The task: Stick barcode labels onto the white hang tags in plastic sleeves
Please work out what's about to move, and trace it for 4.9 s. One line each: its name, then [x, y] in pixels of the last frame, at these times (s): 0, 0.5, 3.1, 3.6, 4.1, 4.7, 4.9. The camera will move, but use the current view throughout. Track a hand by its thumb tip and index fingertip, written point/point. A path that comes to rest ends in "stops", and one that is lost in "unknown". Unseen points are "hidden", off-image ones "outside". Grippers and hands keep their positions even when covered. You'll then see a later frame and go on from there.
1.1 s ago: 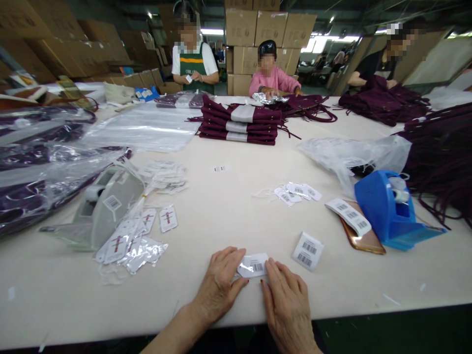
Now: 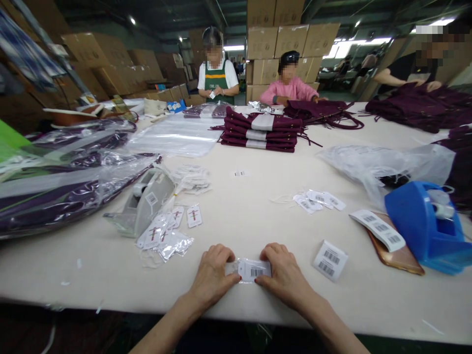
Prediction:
white hang tag in plastic sleeve: [194, 215] [194, 215] [194, 215] [196, 218] [232, 226] [278, 261] [284, 263]
left hand: [234, 272]/[234, 265] [236, 268]/[234, 278] [197, 218]/[188, 214] [197, 210]/[191, 211] [232, 228]/[226, 229] [261, 263]/[259, 240] [278, 271]/[271, 284]

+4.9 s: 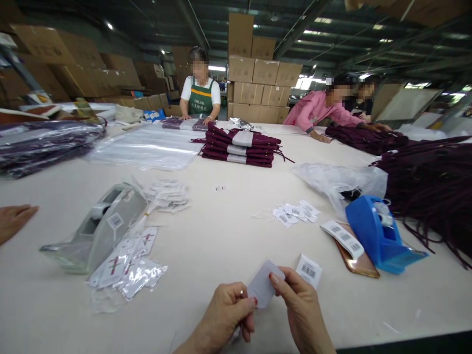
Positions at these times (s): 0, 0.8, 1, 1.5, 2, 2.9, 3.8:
white hang tag in plastic sleeve: [265, 284] [273, 284] [265, 293] [251, 288] [255, 287] stops
folded barcode label sheet: [308, 271] [308, 271] [308, 271] [308, 271] [307, 274] [293, 312] [299, 309]
left hand: [259, 294]/[253, 309] [264, 285]/[258, 299] [258, 291]/[248, 303] [219, 284]/[221, 282] [236, 293]/[246, 292] [292, 320]/[285, 331] [290, 315]/[292, 328]
right hand: [272, 272]/[268, 279] [273, 280]/[268, 288] [277, 276]/[275, 288] [264, 277]/[265, 290] [311, 270]/[325, 264] [295, 324]/[288, 298] [311, 317]/[300, 312]

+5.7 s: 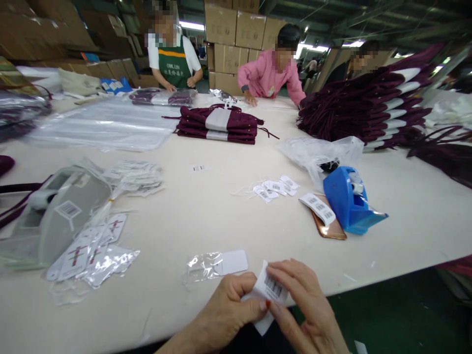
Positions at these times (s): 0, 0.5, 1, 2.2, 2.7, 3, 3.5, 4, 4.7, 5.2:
white hang tag in plastic sleeve: [229, 263] [229, 263] [229, 263] [229, 263] [225, 264] [224, 264] [224, 264] [223, 261] [215, 267] [201, 275]
folded barcode label sheet: [267, 293] [261, 287] [279, 252] [264, 235] stops
single barcode sticker: hidden hidden [325, 257] [240, 274] [242, 261] [234, 266] [234, 264] [229, 264] [222, 264] [209, 270]
left hand: [272, 308]/[275, 317] [278, 297]/[272, 311] [277, 260]/[278, 262] [240, 263]/[238, 270] [211, 271]/[223, 262] [218, 276]/[224, 277] [218, 278]/[227, 273] [217, 281]/[230, 271] [208, 277]/[211, 248] [179, 276]/[181, 256]

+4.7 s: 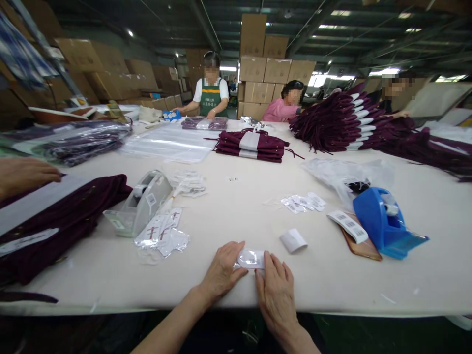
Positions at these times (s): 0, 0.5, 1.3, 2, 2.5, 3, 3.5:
white hang tag in plastic sleeve: [251, 260] [240, 261] [243, 265] [266, 257] [301, 210] [298, 220] [302, 225]
single barcode sticker: [256, 260] [245, 262] [247, 265] [272, 254] [291, 225] [303, 207] [306, 212]
left hand: [243, 270]/[245, 245] [221, 261]/[223, 246] [224, 254]/[226, 257] [229, 208]/[222, 214] [275, 197]/[270, 195] [293, 205]/[291, 204] [297, 199]/[296, 200]
right hand: [258, 271]/[262, 253] [247, 262]/[247, 251] [249, 272]/[248, 263] [275, 259]/[275, 253] [313, 206]/[311, 203] [312, 206]/[311, 202] [305, 206]/[305, 203]

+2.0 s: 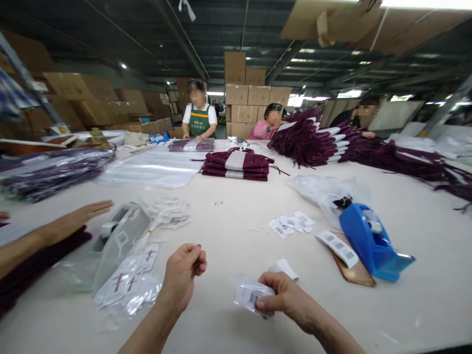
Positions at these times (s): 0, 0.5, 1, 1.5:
white hang tag in plastic sleeve: [254, 296] [292, 226] [290, 228] [294, 232]
single barcode sticker: [257, 299] [279, 254] [291, 230] [295, 234]
left hand: [207, 245]/[200, 251] [261, 222]/[256, 219] [281, 227]/[279, 226] [285, 221]/[284, 222]
right hand: [259, 306]/[261, 296] [300, 228]/[299, 225] [301, 226]/[300, 221] [294, 227]/[294, 223]

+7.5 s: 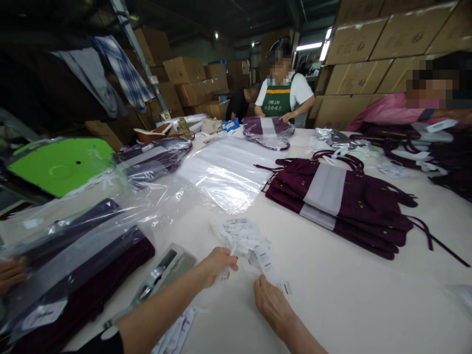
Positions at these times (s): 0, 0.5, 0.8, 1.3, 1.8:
large tied bundle of white hang tags: [243, 240] [247, 238] [247, 240] [249, 243] [271, 250]
left hand: [242, 255]/[236, 257] [240, 268]/[240, 269] [236, 278]/[238, 271] [239, 285]/[239, 284] [266, 259]/[262, 268]
right hand: [263, 283]/[257, 287] [267, 288]/[258, 288] [264, 283]/[258, 282] [269, 284]/[262, 289] [301, 274]/[289, 272]

